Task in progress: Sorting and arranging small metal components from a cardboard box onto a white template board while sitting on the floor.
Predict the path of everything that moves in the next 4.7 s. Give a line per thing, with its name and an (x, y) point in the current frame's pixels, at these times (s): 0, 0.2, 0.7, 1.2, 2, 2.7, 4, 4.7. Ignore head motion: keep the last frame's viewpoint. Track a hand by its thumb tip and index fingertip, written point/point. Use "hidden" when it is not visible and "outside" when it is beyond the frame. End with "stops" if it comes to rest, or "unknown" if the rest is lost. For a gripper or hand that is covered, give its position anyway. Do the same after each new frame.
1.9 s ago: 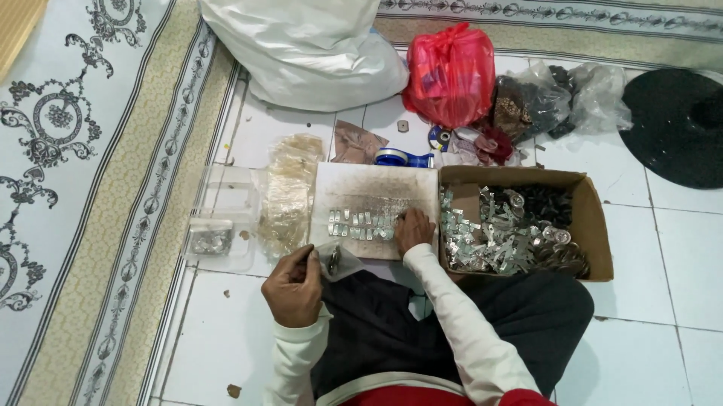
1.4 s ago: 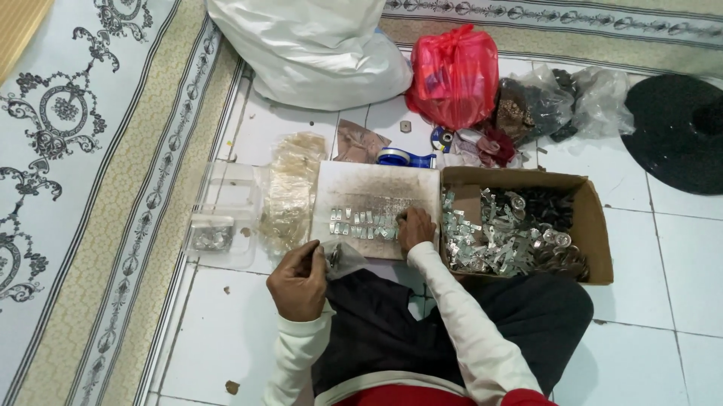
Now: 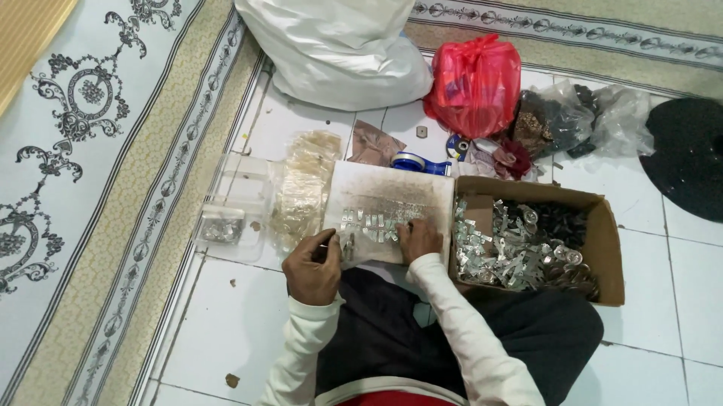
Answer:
small clear plastic bag: (349, 247) (346, 250) (340, 249) (340, 248) (339, 250) (323, 247) (325, 249) (312, 247)
bunch of small silver metal plates: (377, 220) (377, 220) (377, 220) (377, 220) (377, 220) (380, 215) (334, 234) hidden
left hand: (332, 237)/(333, 231) (327, 238)/(327, 233) (323, 240)/(322, 234) (323, 239)/(322, 233) (332, 237)/(331, 231) (305, 238)/(305, 230) (315, 240)/(313, 232) (289, 246)/(287, 237)
right hand: (397, 228)/(409, 228) (381, 224)/(402, 221) (393, 225)/(401, 219) (394, 224)/(399, 221) (351, 245)/(345, 245) (363, 220)/(385, 213) (333, 243)/(327, 234) (338, 214)/(358, 213)

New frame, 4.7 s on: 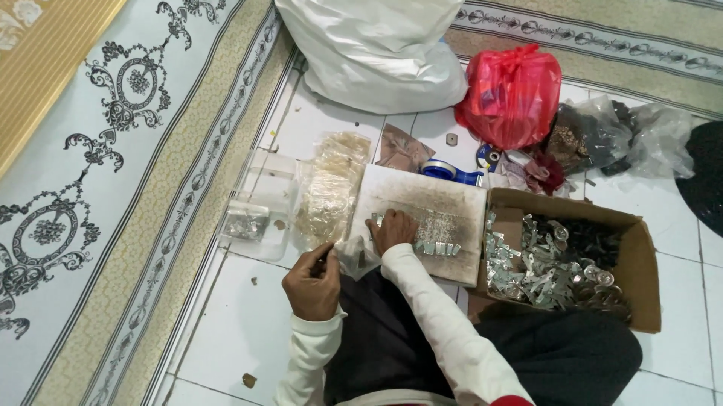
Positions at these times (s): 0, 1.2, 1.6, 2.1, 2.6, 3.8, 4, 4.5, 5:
small clear plastic bag: (355, 256) (372, 256) (367, 261) (383, 265) (387, 266) (390, 262) stops
bunch of small silver metal plates: (380, 219) (384, 241) (368, 252) hidden hidden hidden hidden hidden hidden
bunch of small silver metal plates: (447, 249) (447, 249) (447, 249) (450, 249) (448, 249) (465, 248) (427, 251) hidden hidden
left hand: (331, 253)/(330, 243) (352, 248)/(351, 241) (351, 250)/(351, 244) (360, 250)/(360, 242) (365, 251)/(366, 244) (375, 250)/(375, 243) (383, 250)/(381, 244) (376, 250)/(376, 244) (372, 251)/(372, 244)
right hand: (369, 220)/(389, 220) (387, 248)/(394, 235) (378, 252)/(374, 251) (447, 252)/(458, 250) (445, 250)/(453, 242) (459, 245)/(460, 243) (429, 254)/(424, 248) (440, 235)/(437, 228) (414, 244)/(436, 242)

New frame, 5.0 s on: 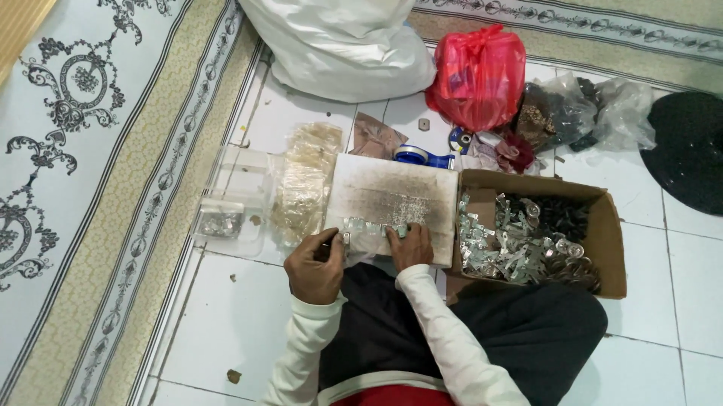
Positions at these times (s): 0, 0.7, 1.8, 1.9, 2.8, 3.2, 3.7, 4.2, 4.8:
small clear plastic bag: (355, 245) (351, 246) (354, 247) (351, 244) (346, 245) (343, 247) (350, 248) (338, 250) (332, 243)
bunch of small silver metal plates: (399, 230) (408, 232) (361, 230) hidden hidden hidden hidden hidden hidden
bunch of small silver metal plates: (375, 228) (375, 228) hidden hidden (385, 229) (388, 220) (360, 238) hidden hidden
left hand: (336, 236)/(336, 229) (332, 236)/(332, 231) (335, 237)/(335, 230) (332, 237)/(332, 230) (325, 237)/(325, 232) (322, 239)/(322, 234) (330, 238)/(330, 232) (317, 242)/(316, 236) (311, 244)/(310, 237)
right hand: (387, 229)/(409, 226) (407, 234)/(413, 229) (366, 239)/(362, 233) (377, 230)/(369, 225) (382, 231)/(387, 226) (390, 223)/(393, 224) (369, 233)/(368, 236) (378, 214)/(379, 207) (357, 223)/(366, 217)

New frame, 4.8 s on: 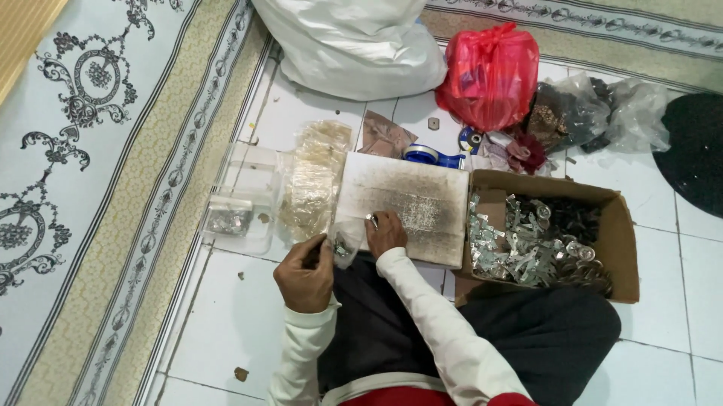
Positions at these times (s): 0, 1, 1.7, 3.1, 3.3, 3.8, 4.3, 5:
small clear plastic bag: (345, 242) (354, 242) (360, 241) (429, 248) (433, 234) (438, 190) (420, 244) (412, 240)
left hand: (324, 243)/(323, 236) (336, 241)/(335, 235) (340, 242)/(340, 236) (419, 237)/(410, 238) (422, 226)/(417, 223) (425, 185)/(421, 175) (411, 302)/(401, 284) (412, 227)/(413, 203)
right hand: (366, 222)/(376, 216) (378, 228)/(384, 219) (380, 224)/(377, 211) (453, 244)/(461, 240) (460, 230)/(463, 226) (465, 189)/(466, 181) (427, 286)/(424, 273) (418, 229)/(420, 202)

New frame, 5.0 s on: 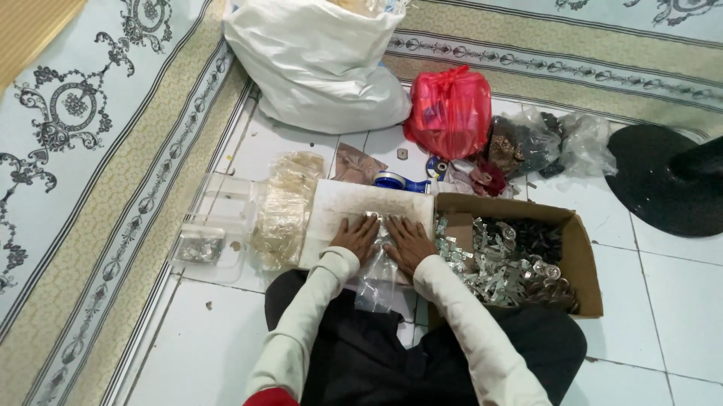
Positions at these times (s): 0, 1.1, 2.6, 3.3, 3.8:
small clear plastic bag: (378, 259) (377, 259) (380, 240) stops
left hand: (379, 247)/(379, 223) (356, 279)/(363, 268) (367, 274)/(367, 267) (361, 259)/(355, 259) (362, 258)/(355, 258)
right hand: (383, 248)/(385, 221) (393, 281)/(386, 275) (387, 277)/(385, 267) (391, 262)/(389, 257) (393, 261)/(390, 255)

